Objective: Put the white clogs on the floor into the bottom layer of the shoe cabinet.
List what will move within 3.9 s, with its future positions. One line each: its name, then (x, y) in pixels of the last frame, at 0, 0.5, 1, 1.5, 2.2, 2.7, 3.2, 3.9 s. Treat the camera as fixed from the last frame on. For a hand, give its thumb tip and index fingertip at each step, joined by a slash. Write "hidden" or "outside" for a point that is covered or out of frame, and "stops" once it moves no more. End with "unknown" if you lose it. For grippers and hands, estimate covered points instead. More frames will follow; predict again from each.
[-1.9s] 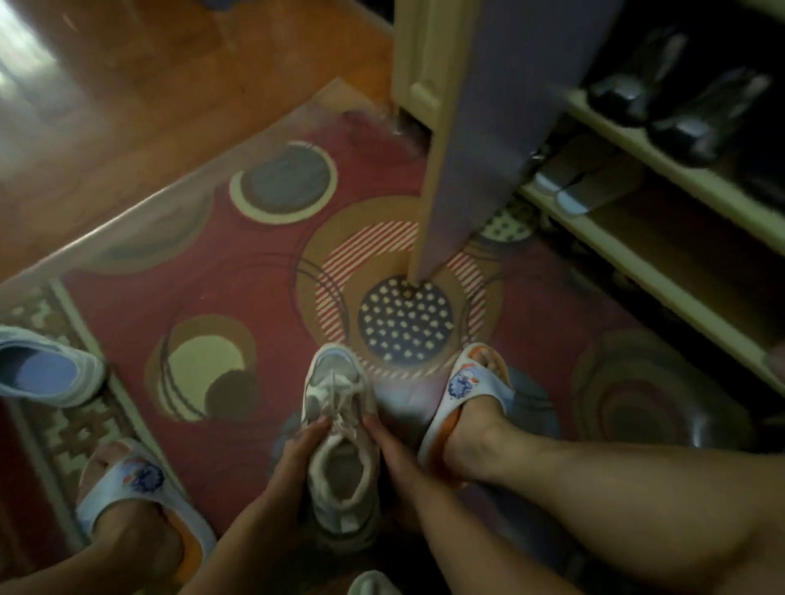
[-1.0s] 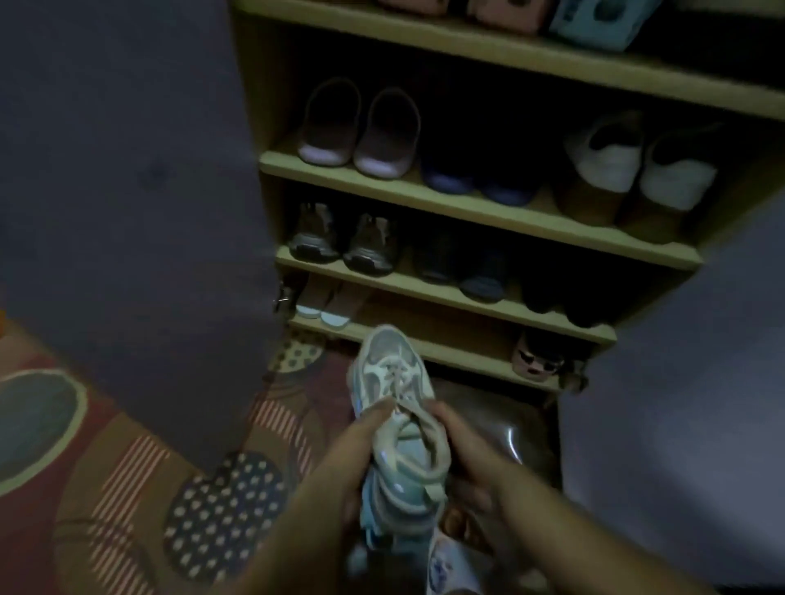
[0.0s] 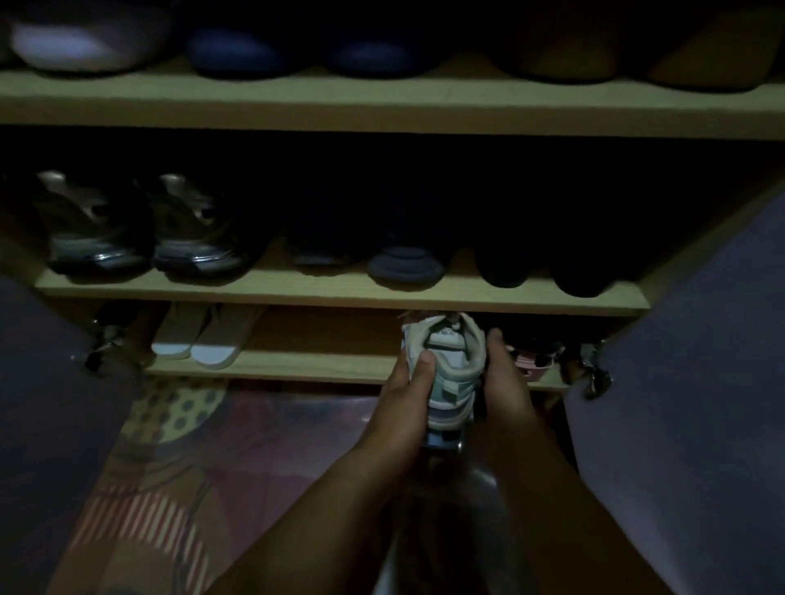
white sneaker on a blue shoe holder: (444, 372) (458, 350) (453, 336) stops
left hand: (430, 353)/(442, 339) (447, 316)/(453, 337) (441, 356)/(439, 337) (457, 400)/(444, 362) unknown
right hand: (482, 337)/(443, 343) (436, 381)/(493, 342) (455, 337)/(467, 330) (452, 367)/(467, 328) unknown

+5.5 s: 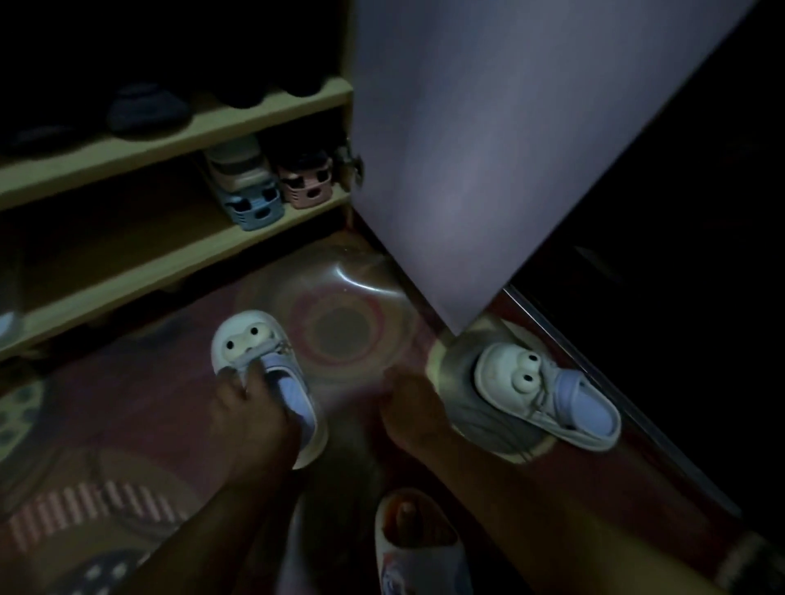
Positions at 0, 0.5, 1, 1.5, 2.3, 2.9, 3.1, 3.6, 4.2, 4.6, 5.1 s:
white clog with lavender insole: (270, 384) (280, 386) (238, 423) (224, 474) (166, 403) (110, 274) (109, 274) (109, 274) (83, 257) (70, 248) (70, 248)
white clog with lavender insole: (547, 395) (548, 398) (362, 389) (301, 425) (242, 350) (179, 263) (181, 262) (185, 251) (155, 235) (154, 220) (130, 215)
left hand: (279, 407)/(254, 378) (297, 404)/(284, 376) (206, 420)/(204, 418) (201, 479)/(181, 469) (137, 422)/(121, 415) (36, 284)/(18, 272) outside (11, 344)/outside (117, 297)/(95, 279) (98, 305)/(44, 292) (83, 285)/(40, 319)
right hand: (382, 394)/(383, 382) (539, 415)/(561, 422) (346, 401)/(359, 396) (306, 420)/(308, 430) (282, 342)/(282, 314) (214, 249)/(218, 235) (213, 243)/(223, 237) (225, 232)/(238, 215) (195, 292)/(194, 283) (166, 250)/(168, 236) (122, 289)/(107, 237)

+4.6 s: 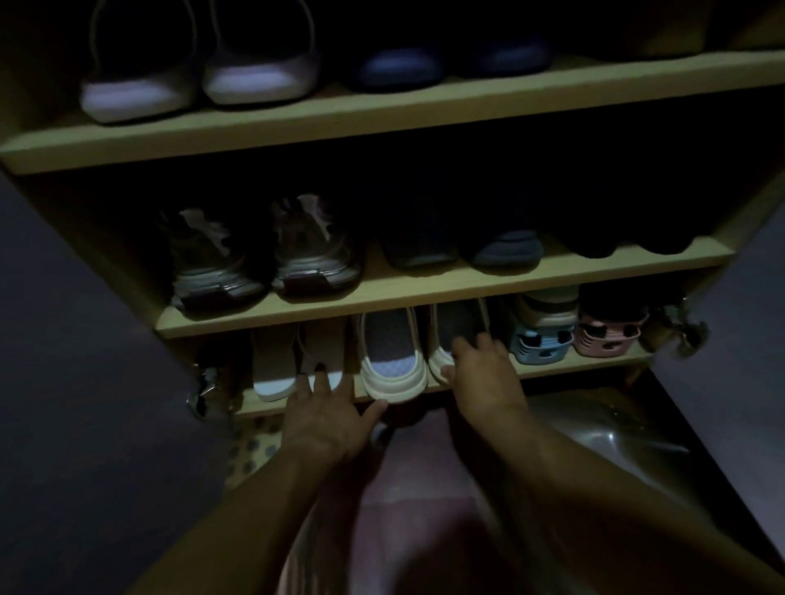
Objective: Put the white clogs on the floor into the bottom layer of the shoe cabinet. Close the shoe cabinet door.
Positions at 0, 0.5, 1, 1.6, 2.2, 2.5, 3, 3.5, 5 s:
white clog with lavender insole: (460, 341) (451, 336) (446, 328) (449, 329) (459, 317) (459, 317) (459, 317) (459, 317) hidden
wooden cabinet door with lavender inside: (86, 393) (86, 393) (86, 393) (86, 393) (86, 393) (86, 393) outside (62, 222) (201, 279)
wooden cabinet door with lavender inside: (736, 356) (736, 356) (736, 356) (736, 356) (736, 356) (736, 356) (736, 356) outside outside
left hand: (382, 398)/(346, 367) (379, 376)/(335, 390) (353, 408)/(333, 362) (352, 413)/(334, 362) outside/(313, 559) unknown
right hand: (449, 366)/(452, 351) (405, 392)/(412, 342) (416, 387)/(408, 341) (437, 404)/(448, 342) (547, 555)/(538, 431) unknown

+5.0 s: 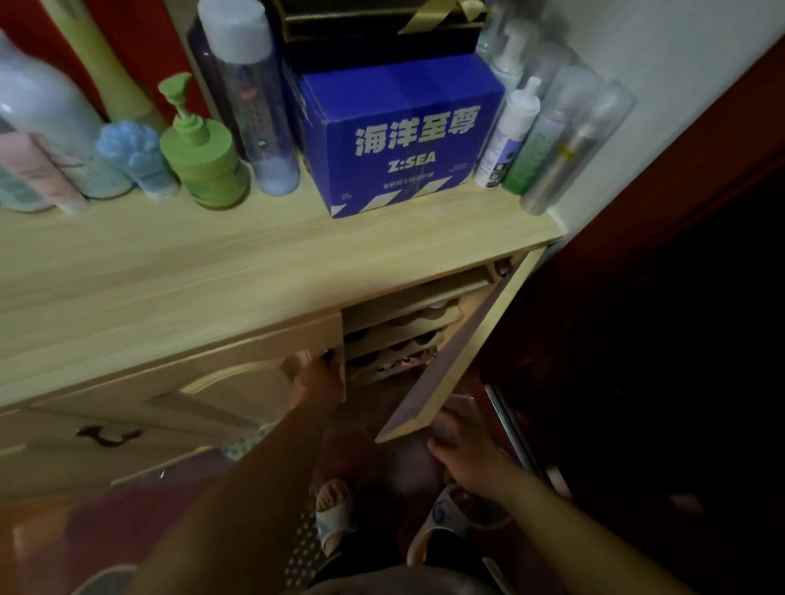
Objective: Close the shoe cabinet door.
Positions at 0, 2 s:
wooden cabinet door with lavender inside: (464, 343) (434, 314)
left hand: (332, 361)/(327, 371) (341, 387)/(334, 387)
right hand: (431, 438)/(431, 410) (365, 358)/(366, 354)

